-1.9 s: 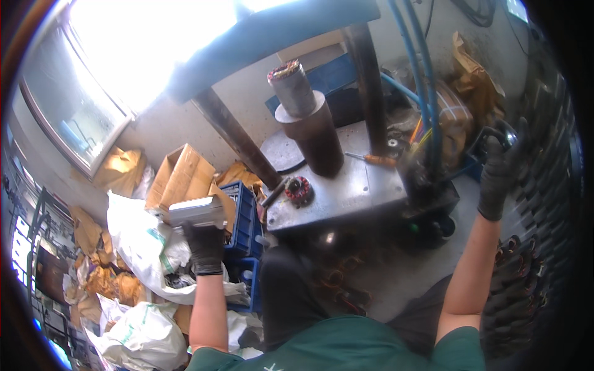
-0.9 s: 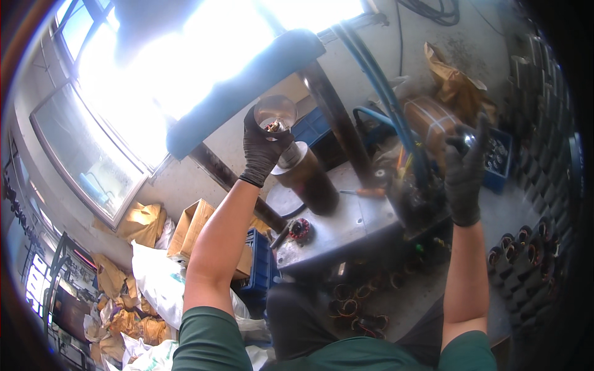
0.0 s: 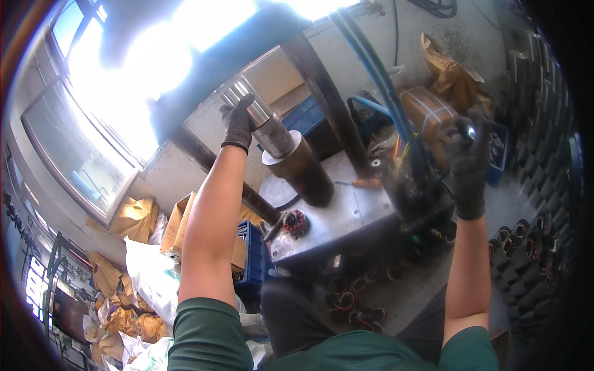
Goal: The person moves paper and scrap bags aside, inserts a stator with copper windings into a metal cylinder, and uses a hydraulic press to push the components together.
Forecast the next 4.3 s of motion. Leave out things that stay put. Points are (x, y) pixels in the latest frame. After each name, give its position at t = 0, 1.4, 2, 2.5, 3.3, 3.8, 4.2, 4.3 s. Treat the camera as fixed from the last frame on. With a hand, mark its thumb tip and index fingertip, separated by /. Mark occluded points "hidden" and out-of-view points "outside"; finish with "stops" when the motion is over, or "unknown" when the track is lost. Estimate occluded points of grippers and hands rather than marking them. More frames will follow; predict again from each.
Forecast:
shiny metal cylinder housing: (246, 102) (259, 100) (256, 103) (260, 106) (266, 102) (262, 109) stops
blue press lever with metal knob: (463, 148) (450, 227) (448, 226) (439, 217) (452, 231) stops
left hand: (250, 94)/(237, 98) (285, 119)/(267, 121) (284, 121)/(265, 123) (283, 124)/(266, 123) (290, 118)/(271, 113) (286, 122)/(267, 120) (280, 123)/(267, 122) (280, 124)/(267, 122)
right hand: (458, 132)/(469, 108) (468, 275)/(477, 275) (470, 270)/(480, 270) (472, 247)/(472, 236) (466, 287)/(473, 282) (468, 278)/(477, 278) stops

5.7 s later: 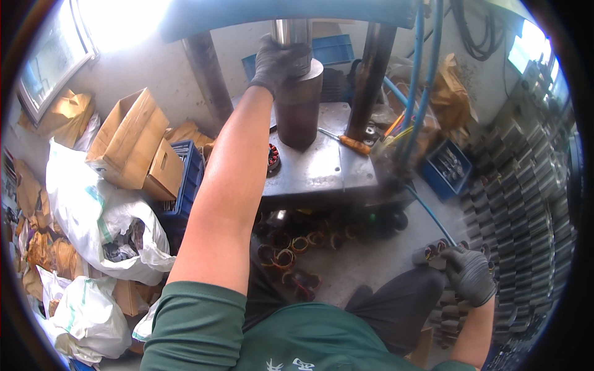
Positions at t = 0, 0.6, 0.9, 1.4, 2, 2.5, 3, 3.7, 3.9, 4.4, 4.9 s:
shiny metal cylinder housing: (292, 34) (290, 36) (291, 37) (293, 38) (291, 38) (293, 44) (299, 151) (314, 158) (317, 160) (285, 146) (272, 143)
dull steel spacer sleeve: hidden hidden hidden hidden hidden hidden hidden hidden hidden (313, 181) (320, 64)
blue press lever with metal knob: (433, 218) (433, 218) (434, 218) (434, 214) (446, 190) (438, 200) (425, 216) stops
left hand: (310, 48)/(288, 40) (307, 47)/(283, 41) (309, 49)/(283, 43) (311, 51)/(289, 44) (307, 47)/(272, 36) (313, 71)/(292, 46) (302, 146)/(301, 143) (313, 152)/(302, 153) (313, 153)/(312, 157) (273, 124)/(264, 123) (242, 125)/(266, 123)
right hand: (450, 262)/(445, 256) (449, 267)/(444, 260) (450, 266)/(444, 259) (457, 255)/(450, 248) (484, 175)/(484, 173) (467, 114)/(481, 102) (394, 235)/(404, 202) (325, 187)/(336, 146) (324, 186)/(339, 148) (318, 197)/(338, 160) (314, 87)/(335, 61)

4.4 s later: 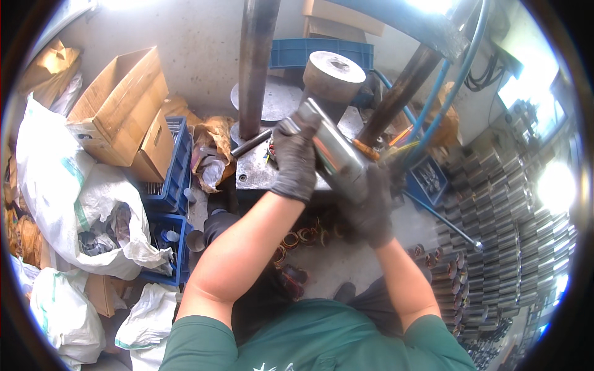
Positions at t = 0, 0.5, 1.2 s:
shiny metal cylinder housing: (322, 142) (307, 136) (368, 174)
dull steel spacer sleeve: (354, 183) (389, 77) (354, 52)
left hand: (320, 118)/(302, 114) (283, 111)/(299, 114) (377, 179)/(367, 149)
right hand: (343, 197)/(371, 166) (372, 95)/(390, 75) (366, 184)/(356, 160)

